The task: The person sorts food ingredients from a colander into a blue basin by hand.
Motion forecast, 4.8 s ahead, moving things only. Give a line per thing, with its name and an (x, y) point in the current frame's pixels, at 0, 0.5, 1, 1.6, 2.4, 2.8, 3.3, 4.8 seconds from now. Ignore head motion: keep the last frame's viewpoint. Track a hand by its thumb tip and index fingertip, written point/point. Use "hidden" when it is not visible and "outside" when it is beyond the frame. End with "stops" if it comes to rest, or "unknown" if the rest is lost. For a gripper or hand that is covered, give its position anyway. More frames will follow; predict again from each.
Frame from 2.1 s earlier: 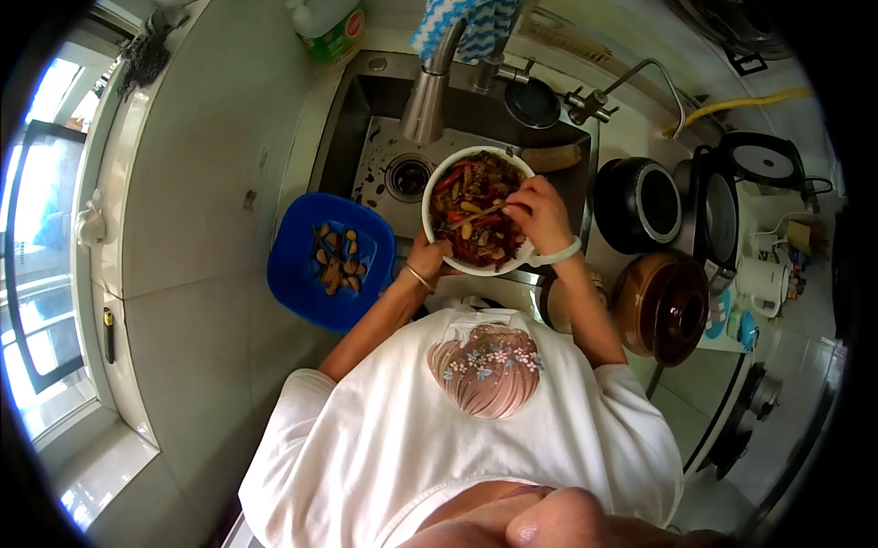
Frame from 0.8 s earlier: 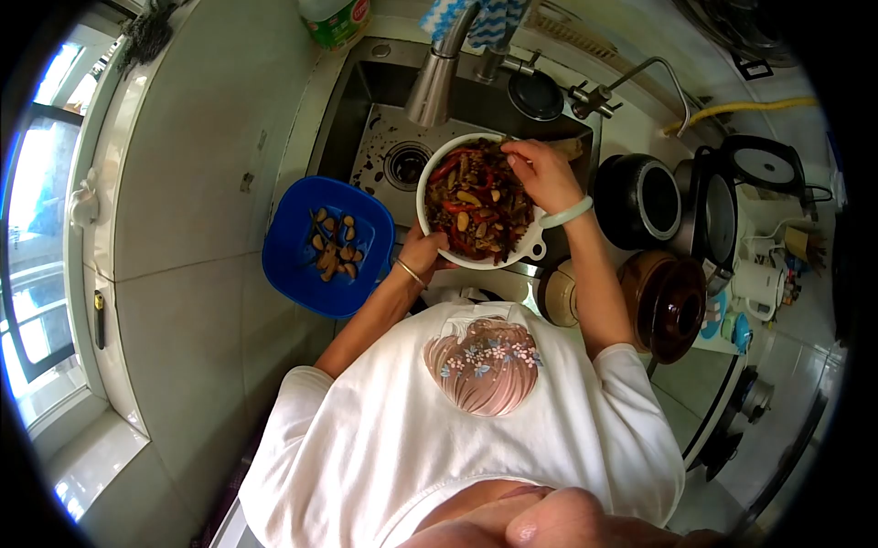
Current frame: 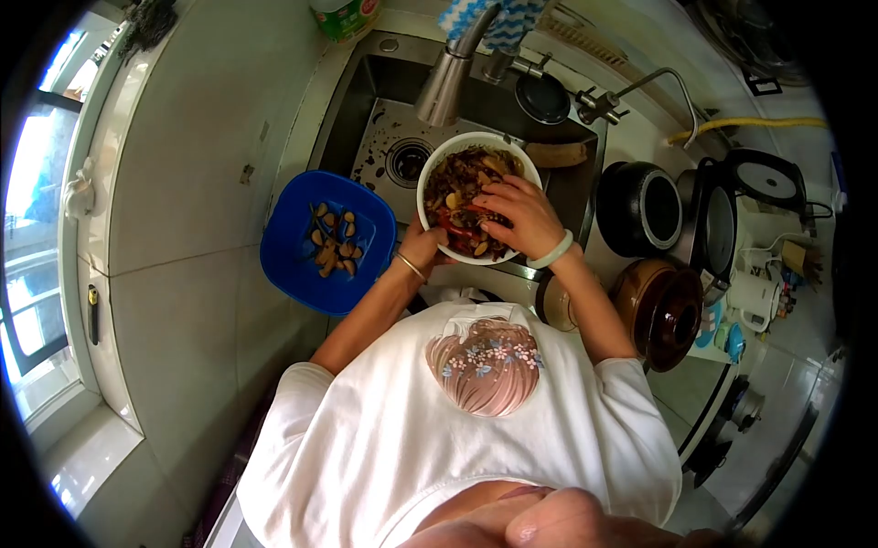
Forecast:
left hand: (447, 240)/(449, 207) (444, 238)/(442, 205) (448, 241)/(439, 204) (443, 240)/(436, 204) (453, 241)/(442, 203) (446, 230)/(435, 197) (443, 234)/(429, 190) (432, 245)/(416, 204)
right hand: (488, 225)/(480, 202) (535, 222)/(525, 203) (524, 167)/(527, 162) (532, 196)/(528, 187) (451, 191)/(462, 186) (506, 206)/(495, 184) (483, 166)/(475, 159) (548, 61)/(545, 52)

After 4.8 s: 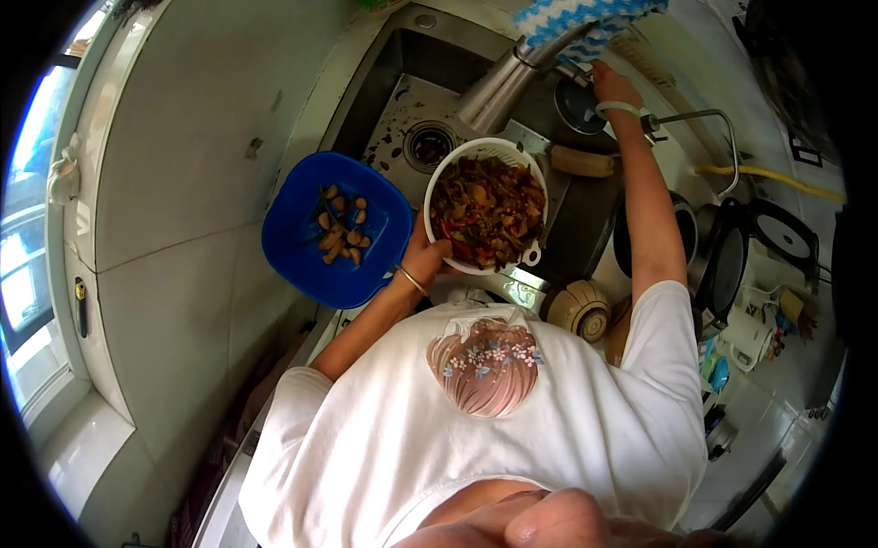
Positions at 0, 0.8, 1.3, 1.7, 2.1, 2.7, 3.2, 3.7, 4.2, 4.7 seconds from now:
white colander of pickled vegetables: (486, 205) (493, 212) (495, 216) (501, 202) (512, 194) (512, 202) (512, 209) (514, 211) stops
dark blue square basin: (338, 229) (338, 229) (338, 229) (338, 229) (338, 229) (349, 237) (385, 184) (523, 184) (575, 340) (576, 425)
left hand: (448, 251)/(436, 202) (458, 251)/(447, 206) (460, 254)/(450, 211) (467, 234)/(460, 196) (488, 210)/(477, 189) (477, 221)/(467, 201) (483, 229)/(495, 207) (483, 275)/(491, 253) (484, 351)/(508, 327) (533, 440)/(547, 420)
right hand: (596, 71)/(595, 61) (464, 141)/(455, 131) (569, 100)/(572, 97) (595, 79)/(594, 80) (591, 81)/(594, 72) (384, 200)/(398, 174) (444, 191)/(448, 201) (547, 234)/(541, 239) (583, 379)/(573, 384) (590, 469)/(602, 461)

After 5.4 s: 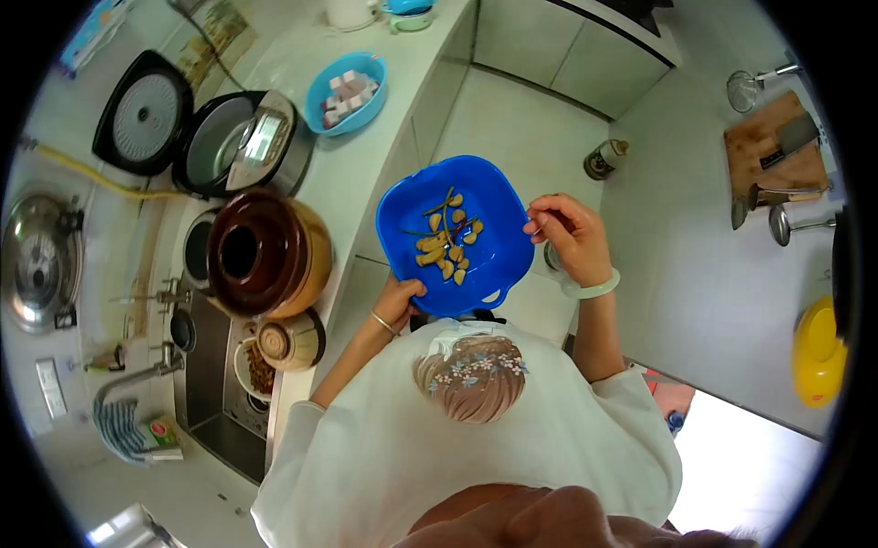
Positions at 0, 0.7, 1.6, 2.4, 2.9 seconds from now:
dark blue square basin: (454, 236) (567, 148) (490, 81) (399, 50) (382, 47)
left hand: (423, 287)/(429, 272) (552, 178)/(543, 162) (490, 113)/(479, 106) (421, 50)/(417, 57) (441, 82)/(447, 80)
right hand: (537, 218)/(531, 209) (592, 131)/(589, 128) (526, 68)/(518, 61) (519, 16)/(511, 16) (515, 23)/(509, 23)

